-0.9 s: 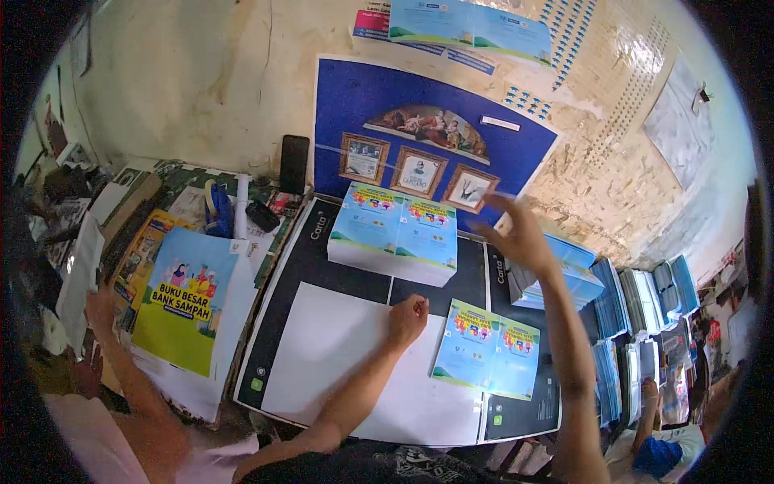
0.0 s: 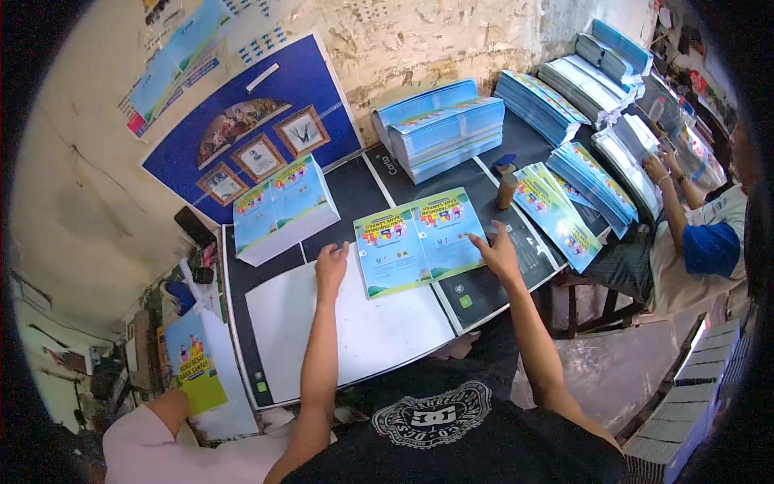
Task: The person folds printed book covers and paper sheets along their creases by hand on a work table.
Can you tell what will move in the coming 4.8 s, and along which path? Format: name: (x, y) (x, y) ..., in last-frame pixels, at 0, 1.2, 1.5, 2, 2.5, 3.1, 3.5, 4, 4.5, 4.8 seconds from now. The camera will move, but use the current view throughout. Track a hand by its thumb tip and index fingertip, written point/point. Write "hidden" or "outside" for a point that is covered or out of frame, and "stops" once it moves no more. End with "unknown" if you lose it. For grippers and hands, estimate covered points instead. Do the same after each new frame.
thin stack of printed book covers with white backs: (420, 241) (409, 275) (384, 275) (403, 281) (409, 284) (409, 307) (398, 311) (400, 315) (399, 291) (418, 323)
left hand: (346, 246)/(333, 245) (492, 305)/(456, 275) (441, 309)/(429, 284) (325, 317)/(322, 303) (365, 310)/(356, 305) (359, 322)/(350, 320) (346, 323)/(332, 317) (358, 331)/(348, 329) (365, 336)/(358, 338) (383, 364)/(375, 364)
right hand: (472, 237)/(494, 224) (501, 280)/(465, 283) (480, 287)/(433, 302) (462, 278)/(456, 259) (455, 283)/(458, 275) (458, 294)/(459, 286) (451, 292)/(450, 286) (453, 297)/(452, 289) (460, 305)/(461, 303) (472, 323)/(474, 319)

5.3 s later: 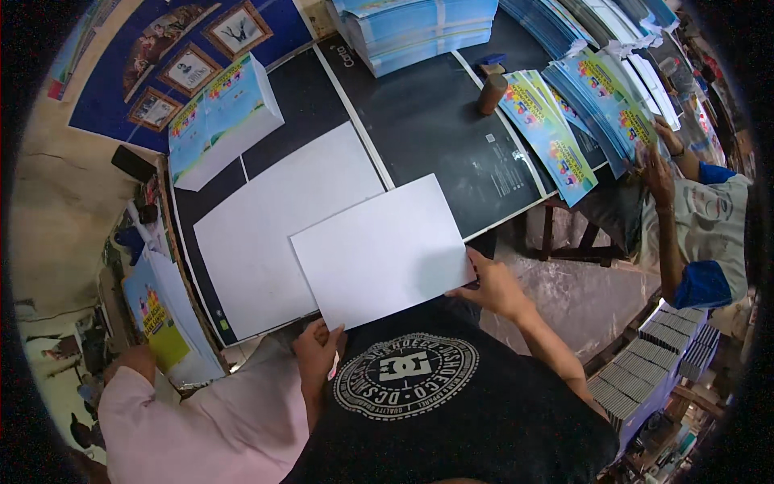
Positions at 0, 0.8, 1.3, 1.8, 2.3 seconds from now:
thin stack of printed book covers with white backs: (381, 252) (381, 249) (381, 249) (381, 227) (359, 163)
left hand: (340, 327)/(332, 321) (335, 328)/(325, 316) (339, 330)/(329, 318) (312, 280)/(320, 283) (301, 242)/(299, 239)
right hand: (455, 292)/(466, 250) (466, 285)/(470, 249) (468, 281)/(472, 251) (457, 223)/(458, 234) (456, 207)/(452, 193)

